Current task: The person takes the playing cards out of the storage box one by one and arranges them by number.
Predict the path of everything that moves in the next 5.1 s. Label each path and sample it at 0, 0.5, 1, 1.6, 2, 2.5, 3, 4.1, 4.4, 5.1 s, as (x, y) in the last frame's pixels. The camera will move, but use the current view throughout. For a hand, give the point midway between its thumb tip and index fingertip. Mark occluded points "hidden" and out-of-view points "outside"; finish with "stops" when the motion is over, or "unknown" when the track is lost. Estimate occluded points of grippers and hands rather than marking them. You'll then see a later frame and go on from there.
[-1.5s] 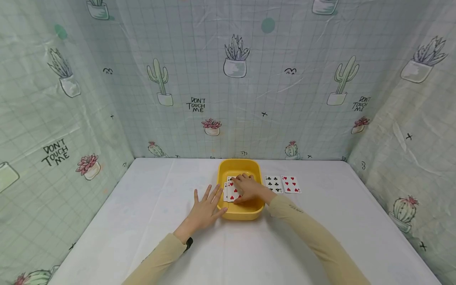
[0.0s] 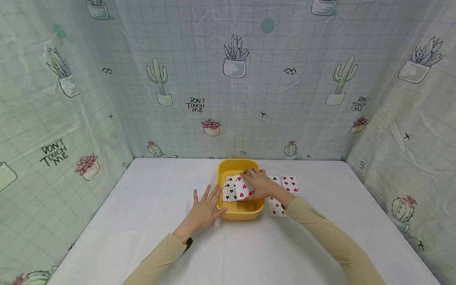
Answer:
five of hearts playing card: (244, 188) (251, 189) (262, 190) (273, 195) (279, 199) (286, 201) (291, 208) (296, 204) stops
right hand: (240, 187) (248, 188) (259, 190) (271, 196) (276, 199) (284, 202) (287, 208) (294, 206) stops

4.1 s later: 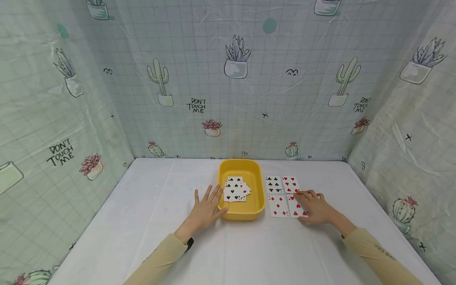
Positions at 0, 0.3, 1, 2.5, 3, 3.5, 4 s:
right hand: (295, 207) (295, 207) (295, 206) (260, 185) (250, 186) (240, 190) (234, 190)

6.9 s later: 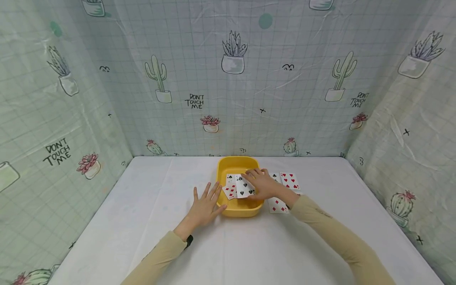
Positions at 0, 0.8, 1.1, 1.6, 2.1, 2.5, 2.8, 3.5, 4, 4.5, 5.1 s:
five of spades playing card: (244, 187) (263, 185) (271, 185) (287, 186) (299, 189) (310, 192) (314, 197) (317, 200) stops
right hand: (242, 187) (261, 186) (270, 187) (286, 188) (300, 190) (310, 194) (315, 198) (317, 201) (316, 202) (316, 202) (307, 194)

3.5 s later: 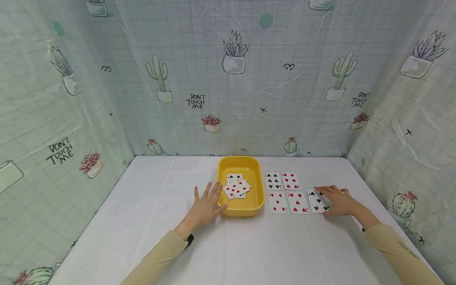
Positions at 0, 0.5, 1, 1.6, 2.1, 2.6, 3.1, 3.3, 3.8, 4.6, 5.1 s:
right hand: (319, 202) (317, 202) (318, 202) (309, 195) (293, 189) (275, 188) (264, 186) (258, 185) (245, 185) (233, 188) (230, 188)

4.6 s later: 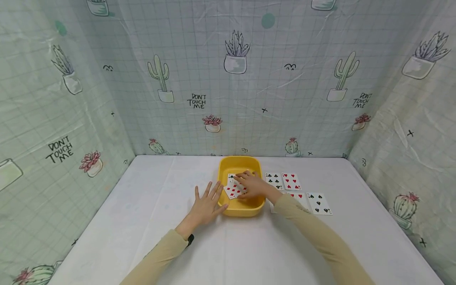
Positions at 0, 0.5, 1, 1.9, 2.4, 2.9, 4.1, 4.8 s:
eight of diamonds playing card: (236, 190) (235, 190) (234, 191) (236, 188) (240, 185) (245, 180) (269, 187) (285, 204)
right hand: (234, 188) (230, 187) (229, 189) (234, 187) (238, 184) (244, 180) (269, 188) (284, 205)

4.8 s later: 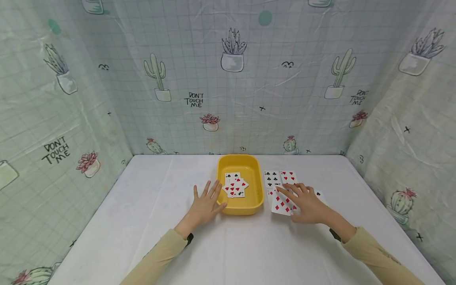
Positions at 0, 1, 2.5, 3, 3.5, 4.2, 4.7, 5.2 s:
eight of diamonds playing card: (284, 202) (286, 223) (283, 228) stops
right hand: (283, 203) (285, 224) (282, 230) (282, 227) (274, 206) (256, 181) (246, 178) (238, 179)

